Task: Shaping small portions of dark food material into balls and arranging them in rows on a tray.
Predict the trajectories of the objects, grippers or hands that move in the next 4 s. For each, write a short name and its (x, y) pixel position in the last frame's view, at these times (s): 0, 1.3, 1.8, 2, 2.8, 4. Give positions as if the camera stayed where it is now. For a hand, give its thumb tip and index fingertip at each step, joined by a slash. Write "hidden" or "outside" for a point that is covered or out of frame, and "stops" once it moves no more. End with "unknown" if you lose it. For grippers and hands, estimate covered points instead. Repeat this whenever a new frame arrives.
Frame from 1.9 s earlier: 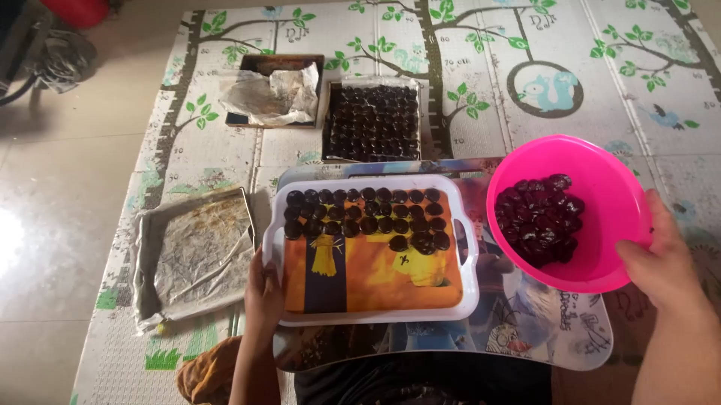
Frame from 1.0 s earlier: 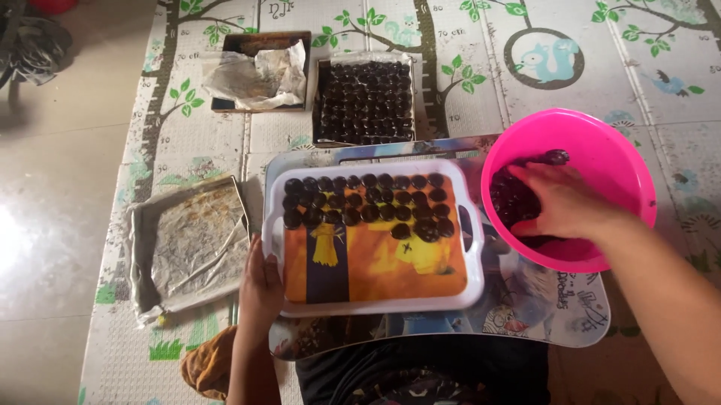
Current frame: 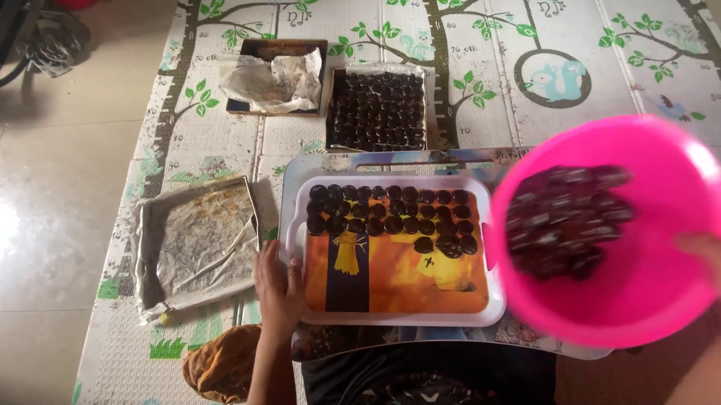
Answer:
dark chocolate dough: hidden (366, 254) (367, 259) (363, 259) (357, 282) (365, 270)
left hand: (290, 269)/(279, 243) (332, 291)/(330, 239) (325, 274)/(321, 228) (325, 277)/(322, 229) (327, 269)/(323, 220) (329, 269)/(324, 226)

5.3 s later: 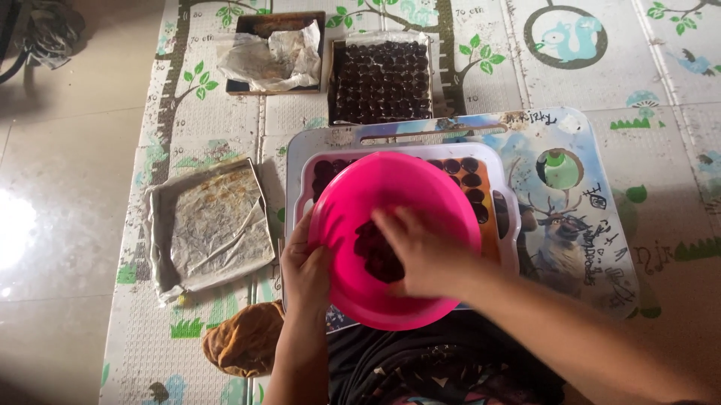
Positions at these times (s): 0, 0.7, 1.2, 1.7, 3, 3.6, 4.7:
dark chocolate dough: (381, 250) (385, 245) (384, 242) (383, 262) (379, 272) (378, 275) (373, 260)
left hand: (330, 252)/(317, 213) (333, 251)/(322, 208) (329, 248)/(318, 208) (328, 259)/(322, 215) (333, 252)/(329, 212) (333, 252)/(331, 212) (342, 241)/(341, 199)
right hand: (387, 299)/(374, 213) (383, 269)/(343, 236) (383, 281)/(342, 239) (327, 256)/(367, 234) (385, 295)/(368, 242) (391, 292)/(396, 263) (385, 290)/(381, 240)

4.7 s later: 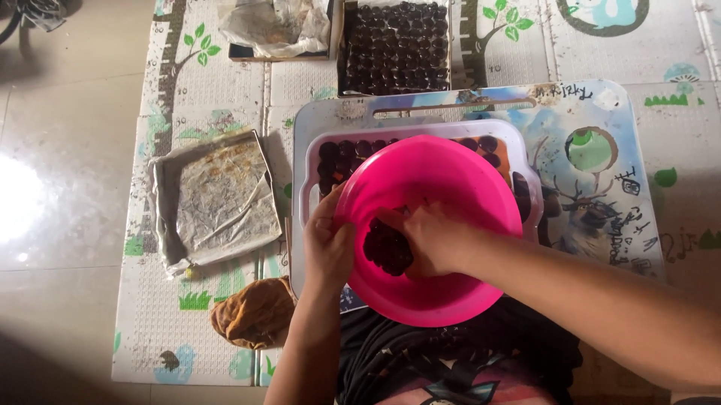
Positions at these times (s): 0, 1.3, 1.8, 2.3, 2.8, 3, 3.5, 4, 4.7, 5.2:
dark chocolate dough: (389, 245) (391, 234) (387, 238) (414, 255) (403, 253) (393, 258) (385, 246) (382, 239) (394, 231) (402, 240)
left hand: (357, 225)/(357, 179) (345, 228)/(342, 185) (346, 228)/(343, 182) (345, 227)/(341, 183) (349, 233)/(345, 186) (346, 233)/(344, 185) (347, 231)/(345, 185) (345, 231)/(343, 184) (342, 235)/(335, 183) (343, 236)/(337, 181)
right hand: (401, 277)/(397, 223) (430, 268)/(398, 202) (405, 225)/(413, 228) (434, 217)/(396, 212) (421, 279)/(391, 194) (397, 288)/(374, 231) (393, 269)/(370, 231) (394, 262)/(376, 222) (387, 268)/(406, 203) (388, 238)/(410, 229)

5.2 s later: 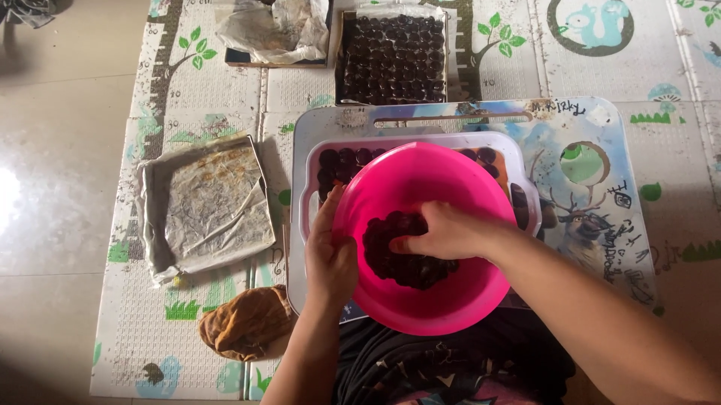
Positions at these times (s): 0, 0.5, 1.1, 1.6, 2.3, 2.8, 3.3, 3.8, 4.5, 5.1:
dark chocolate dough: (403, 250) (393, 244) (395, 248) (395, 248) (388, 248) (396, 234) (404, 256) (398, 263) (401, 255) (401, 243)
right hand: (390, 247)/(411, 238) (386, 267)/(401, 215) (392, 234)/(418, 234) (379, 240)/(407, 234) (398, 264)/(390, 232) (419, 262)/(392, 217) (412, 278)/(412, 225) (413, 285)/(402, 242) (416, 295)/(395, 218) (386, 277)/(368, 220)

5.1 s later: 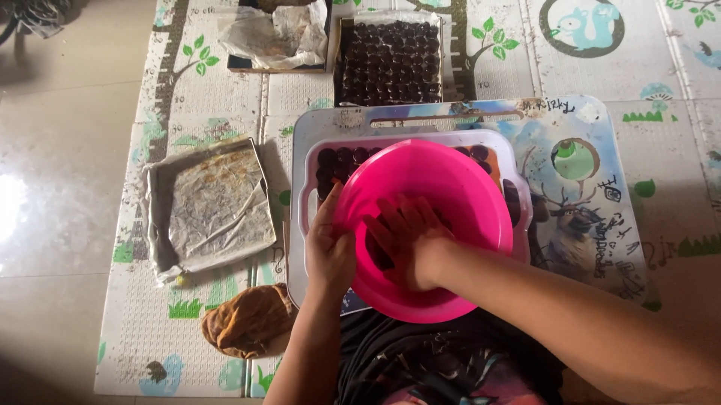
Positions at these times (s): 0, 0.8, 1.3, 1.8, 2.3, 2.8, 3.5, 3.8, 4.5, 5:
dark chocolate dough: (397, 237) (402, 234) (402, 234) (393, 244) (410, 243) (412, 244) (395, 242) (394, 242) (400, 236) (390, 245)
left hand: (343, 237)/(336, 186) (343, 237)/(336, 185) (344, 239)/(338, 186) (344, 237)/(335, 190) (345, 239)/(337, 194) (348, 236)/(341, 195) (355, 225)/(346, 188) (358, 223)/(346, 187) (345, 228)/(341, 188) (346, 225)/(342, 185)
right hand: (382, 270)/(365, 216) (374, 262)/(365, 214) (376, 264)/(365, 214) (401, 248)/(378, 200) (469, 255)/(468, 226) (457, 249)/(490, 191) (418, 257)/(403, 206) (406, 243)/(408, 207) (398, 270)/(374, 229) (391, 247)/(375, 232)

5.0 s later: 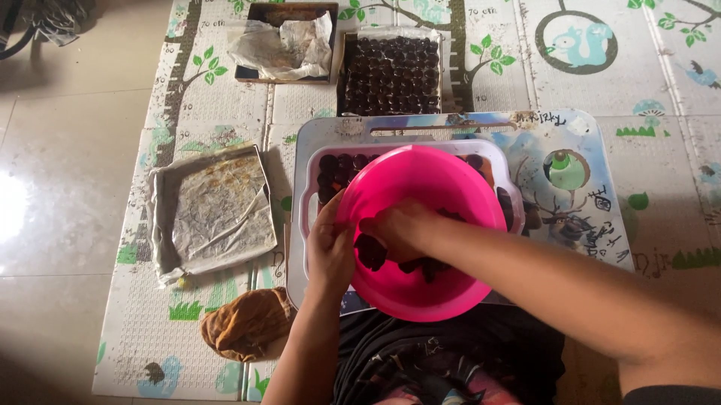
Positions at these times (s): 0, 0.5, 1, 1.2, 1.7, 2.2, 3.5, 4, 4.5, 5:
dark chocolate dough: (389, 250) (404, 231) (387, 244) (379, 249) (386, 239) (377, 244) (389, 249) (397, 253) (387, 252) (395, 249)
left hand: (346, 228)/(344, 190) (343, 234)/(339, 194) (346, 233)/(341, 194) (343, 233)/(339, 195) stops
right hand: (389, 252)/(374, 238) (410, 257)/(394, 216) (413, 284)/(368, 222) (400, 293)/(370, 231) (398, 276)/(355, 228) (392, 269)/(366, 213) (412, 270)/(386, 226) (402, 288)/(391, 233) (391, 285)/(379, 236) (402, 261)/(395, 220)

